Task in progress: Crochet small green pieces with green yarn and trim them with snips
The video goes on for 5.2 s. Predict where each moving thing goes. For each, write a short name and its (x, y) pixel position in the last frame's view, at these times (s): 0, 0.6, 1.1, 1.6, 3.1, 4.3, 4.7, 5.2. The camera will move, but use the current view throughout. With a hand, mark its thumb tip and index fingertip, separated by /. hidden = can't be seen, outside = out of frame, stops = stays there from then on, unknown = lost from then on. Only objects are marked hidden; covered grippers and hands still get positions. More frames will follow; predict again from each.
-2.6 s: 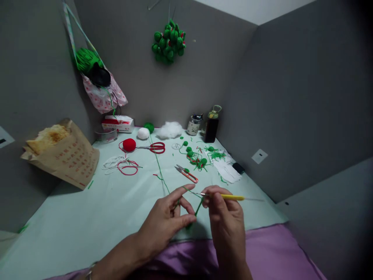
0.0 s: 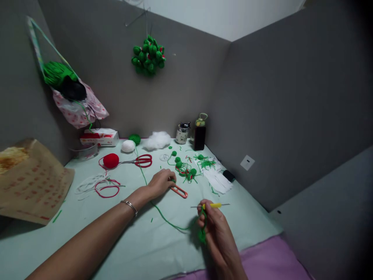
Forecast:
yellow-handled crochet hook: (213, 205) (197, 186) (180, 201) (183, 199) (164, 216) (171, 201) (179, 193) (197, 200)
green crocheted chain with leaf: (202, 233) (180, 209) (158, 214) (162, 213) (148, 214) (157, 215) (162, 209) (171, 227)
small green crocheted piece: (171, 180) (155, 195) (149, 199) (150, 199) (150, 202) hidden (161, 200) (187, 215)
green yarn strand: (162, 215) (139, 179) (134, 175) (135, 176) (140, 179) (137, 178) (137, 179) (139, 187)
left hand: (178, 181)/(178, 175) (156, 191)/(158, 193) (152, 199)/(151, 198) (153, 198)/(150, 197) (154, 203)/(153, 201) (158, 207)/(159, 193) (158, 207)/(163, 195) (169, 224)/(171, 236)
right hand: (206, 203)/(202, 204) (183, 184)/(181, 185) (165, 200)/(158, 199) (168, 197)/(162, 198) (157, 208)/(147, 206) (158, 201)/(153, 202) (167, 194)/(164, 193) (193, 202)/(188, 207)

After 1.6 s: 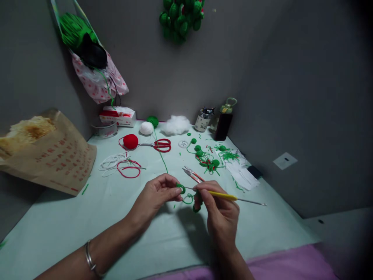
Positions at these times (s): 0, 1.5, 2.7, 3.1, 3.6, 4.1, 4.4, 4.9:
yellow-handled crochet hook: (223, 196) (198, 209) (207, 195) (214, 187) (255, 204) (253, 211) (255, 224) (265, 248)
green crocheted chain with leaf: (196, 206) (177, 204) (190, 207) (195, 201) (219, 231) (214, 230) (219, 229) (222, 227)
small green crocheted piece: (181, 189) (179, 191) hidden (195, 192) (243, 221) (233, 223) (227, 226) (223, 219)
green yarn strand: (164, 161) (168, 165) (165, 164) (166, 165) (171, 175) (175, 163) (170, 169) (178, 169)
left hand: (184, 188)/(179, 186) (182, 192)/(180, 189) (191, 199)/(188, 183) (190, 198)/(192, 186) (203, 219)/(204, 231) (192, 175)/(185, 190) (195, 190)/(210, 212) (222, 215)/(202, 176)
right hand: (203, 189)/(196, 190) (188, 199)/(178, 196) (190, 192)/(186, 193) (201, 186)/(196, 184) (250, 205)/(240, 209) (240, 210)/(230, 212) (228, 215)/(221, 217) (227, 220)/(226, 214)

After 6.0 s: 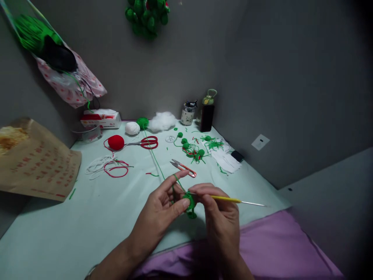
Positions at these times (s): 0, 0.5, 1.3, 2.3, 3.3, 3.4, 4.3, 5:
yellow-handled crochet hook: (226, 199) (221, 220) (226, 199) (223, 200) (221, 201) (217, 214) (220, 200) (230, 198)
green crocheted chain with leaf: (191, 212) (187, 205) (189, 204) (190, 209) (187, 215) (187, 206) stops
small green crocheted piece: (189, 201) (183, 196) (182, 196) (184, 200) (179, 196) (178, 193) (179, 197) (183, 202)
left hand: (191, 199)/(189, 172) (192, 197)/(193, 177) (189, 198)/(192, 183) (193, 199)/(190, 177) (190, 194)/(188, 175) (189, 191)/(186, 174) (191, 196)/(188, 176) (190, 192)/(185, 172)
right hand: (203, 192)/(196, 193) (196, 204)/(189, 197) (205, 197)/(197, 198) (202, 193)/(195, 195) (195, 194)/(189, 193) (192, 200)/(185, 194) (195, 194)/(188, 193) (207, 192)/(200, 192)

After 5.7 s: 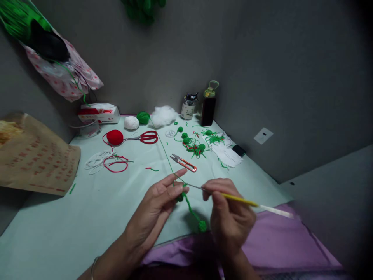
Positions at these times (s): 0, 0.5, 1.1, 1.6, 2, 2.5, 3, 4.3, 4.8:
yellow-handled crochet hook: (239, 200) (203, 227) (229, 189) (205, 215) (233, 188) (180, 212) (121, 223) (131, 244) (137, 246)
green crocheted chain with leaf: (199, 222) (175, 211) (178, 213) (178, 204) (178, 198) (164, 205) (109, 225) (126, 245) (137, 216)
orange thread snips: (184, 163) (184, 163) (184, 163) (184, 163) (184, 163) (184, 163) (179, 156) (140, 213) (134, 217)
green yarn strand: (167, 158) (165, 158) (164, 158) (165, 158) (165, 158) (154, 160) (140, 156) (136, 158) (136, 159)
left hand: (188, 186)/(187, 170) (188, 185)/(185, 168) (189, 189)/(184, 167) (190, 183)/(186, 165) (186, 182)/(188, 169) (166, 185)/(164, 189) (92, 189)/(99, 201) (121, 234)/(118, 232) (121, 245)/(118, 243)
right hand: (210, 191)/(203, 189) (190, 202)/(183, 192) (206, 186)/(199, 188) (189, 195)/(183, 183) (212, 183)/(206, 185) (182, 174)/(177, 167) (183, 158)/(181, 160) (145, 203)/(139, 231) (141, 207)/(135, 238)

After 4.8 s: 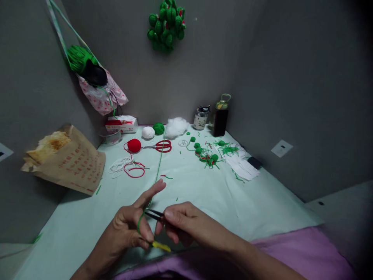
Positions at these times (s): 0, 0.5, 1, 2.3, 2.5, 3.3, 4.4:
yellow-handled crochet hook: (160, 246) (160, 247) (176, 190) (185, 176) (185, 181) (187, 185) hidden
green crocheted chain with leaf: (159, 218) (165, 200) (169, 187) (174, 194) (174, 200) (156, 181) (162, 188)
small green crocheted piece: hidden hidden hidden hidden hidden (159, 172) (170, 173)
orange thread snips: (161, 217) (161, 214) (189, 177) (192, 167) stops
green yarn strand: (159, 166) (161, 169) (164, 160) stops
left hand: (147, 242)/(145, 240) (161, 234)/(162, 231) (177, 172)/(176, 175) (177, 193)/(181, 196) (177, 198)/(182, 201) (161, 165)/(161, 164) (171, 172)/(170, 175)
right hand: (164, 210)/(157, 239) (158, 222)/(157, 229) (181, 180)/(184, 175) (177, 180)/(185, 190) (178, 185)/(187, 195) (187, 179)/(190, 187) (174, 173)/(173, 175)

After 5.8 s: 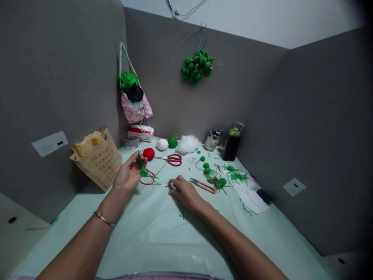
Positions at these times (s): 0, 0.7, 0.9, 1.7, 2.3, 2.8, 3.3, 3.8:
green crocheted chain with leaf: (143, 171) (164, 197) (166, 198) (165, 207) hidden hidden (171, 200) (178, 196)
small green crocheted piece: (139, 161) (166, 186) (169, 187) hidden hidden hidden hidden hidden
left hand: (136, 155)/(137, 152) (171, 178)/(168, 175) (173, 180)/(171, 178) (179, 185)/(177, 181) unknown
right hand: (172, 191)/(168, 186) (182, 214)/(177, 217) (215, 179)/(208, 179) (171, 194)/(174, 206) (127, 193)/(126, 197) (106, 199)/(106, 191) (228, 161)/(225, 163) (180, 201)/(174, 186)

